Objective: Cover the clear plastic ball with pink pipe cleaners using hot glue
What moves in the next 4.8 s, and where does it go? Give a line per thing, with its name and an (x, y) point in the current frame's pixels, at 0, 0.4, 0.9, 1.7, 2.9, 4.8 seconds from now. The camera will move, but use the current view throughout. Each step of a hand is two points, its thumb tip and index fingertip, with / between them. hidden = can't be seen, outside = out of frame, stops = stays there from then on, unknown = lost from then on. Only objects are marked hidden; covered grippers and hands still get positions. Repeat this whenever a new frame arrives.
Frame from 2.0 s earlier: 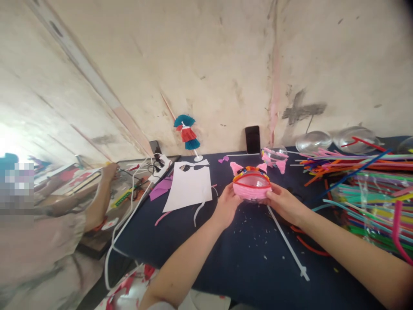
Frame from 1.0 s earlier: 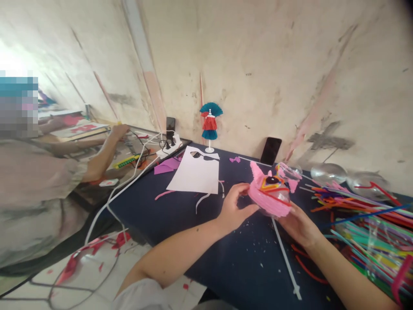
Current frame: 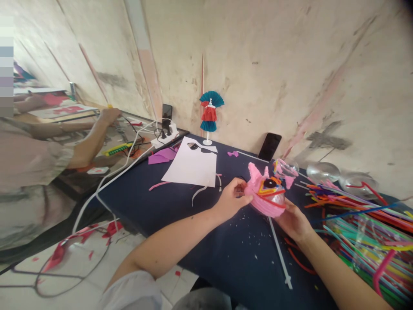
plastic ball with pink cat face: (267, 195) (267, 194) (255, 188) (245, 187) (245, 193) (240, 188)
left hand: (254, 198)/(247, 190) (253, 194)/(247, 188) (253, 202)/(247, 186) (241, 197)/(239, 181) (234, 207)/(232, 203) (224, 197)/(218, 194)
right hand: (282, 201)/(268, 196) (281, 202)/(267, 195) (265, 199)/(266, 182) (256, 201)/(258, 184) (393, 217)/(382, 223) (368, 197)/(355, 194)

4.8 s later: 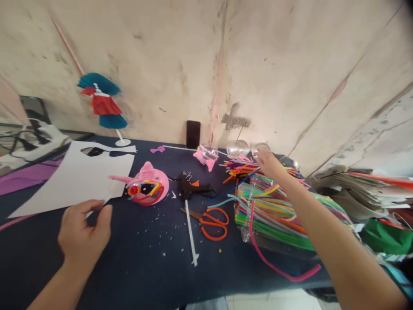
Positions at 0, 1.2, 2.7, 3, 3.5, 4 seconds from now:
light pink pipe cleaner: hidden (244, 122) (209, 207) (199, 235) (166, 235) (169, 240)
left hand: (109, 207)/(104, 206) (95, 215)/(97, 211) (150, 244)/(151, 249) (145, 264)/(135, 276) (98, 256)/(88, 280) (88, 253)/(82, 271)
right hand: (259, 160)/(253, 160) (238, 126)/(236, 125) unknown

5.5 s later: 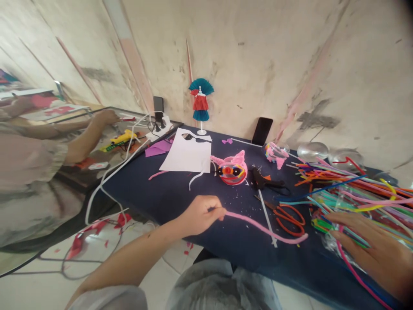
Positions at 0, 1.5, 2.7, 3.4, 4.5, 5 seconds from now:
light pink pipe cleaner: (261, 228) (268, 194) (261, 189) (319, 172) (303, 180) (303, 180)
left hand: (224, 210)/(223, 221) (231, 166)/(228, 167) (228, 172)/(223, 159) (230, 174)/(229, 162) (229, 177)/(231, 162) (231, 173)/(232, 163)

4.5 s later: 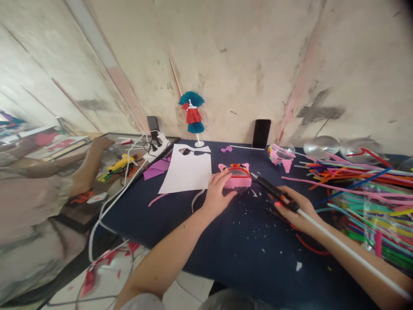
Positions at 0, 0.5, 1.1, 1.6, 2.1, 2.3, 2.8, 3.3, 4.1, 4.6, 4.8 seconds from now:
black hot glue gun: (277, 195) (273, 197) (272, 202) (264, 205) (263, 204) (263, 204) (263, 203) (263, 203) (264, 203) (267, 203) (275, 204)
right hand: (277, 202)/(274, 194) (273, 204)/(272, 199) (272, 209)/(270, 202) (266, 211)/(264, 206) (265, 210)/(263, 207) (265, 210)/(264, 207) (265, 209)/(265, 207) (265, 209)/(265, 207) (266, 209)/(265, 207) (269, 209)/(267, 206) (278, 211)/(273, 201)

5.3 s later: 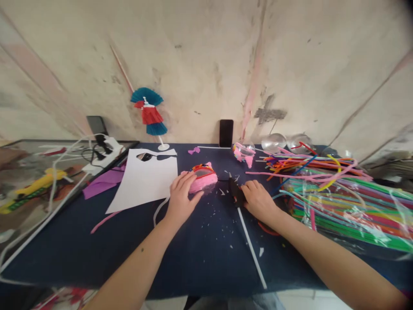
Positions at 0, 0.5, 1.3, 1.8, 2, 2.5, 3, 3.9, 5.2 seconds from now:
light pink pipe cleaner: (281, 176) (281, 176) (236, 190) (238, 186) (236, 186) (239, 185) (239, 185) (230, 186) (231, 186)
black hot glue gun: (237, 192) (237, 190) hidden hidden hidden hidden hidden hidden (217, 193)
right hand: (244, 199)/(242, 194) (245, 196)/(241, 188) (222, 189)/(220, 191) (217, 187)/(218, 189) (216, 186)/(218, 189) (215, 186)/(217, 189) (214, 186)/(218, 189) (215, 185)/(215, 188) (246, 184)/(245, 187)

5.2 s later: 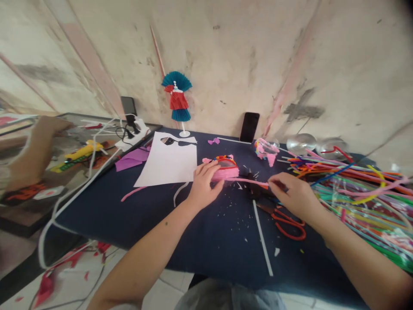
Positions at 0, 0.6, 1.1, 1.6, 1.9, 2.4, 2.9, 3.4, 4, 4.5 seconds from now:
light pink pipe cleaner: (255, 182) (256, 182) (256, 184) (255, 184) (254, 184) (249, 175) (249, 175) (251, 174) (249, 178) (249, 178)
orange-handled scissors: (282, 219) (282, 219) (282, 221) (274, 207) (258, 202) (250, 177) (243, 179) (242, 179) (248, 190) (249, 190)
right hand: (272, 183)/(269, 186) (271, 198)/(270, 201) (294, 224)/(276, 213) (287, 214)/(276, 200) (264, 205)/(257, 191) (252, 185)/(251, 175) (249, 185)/(244, 174) (248, 185)/(242, 173) (255, 192)/(246, 183) (255, 191)/(246, 182)

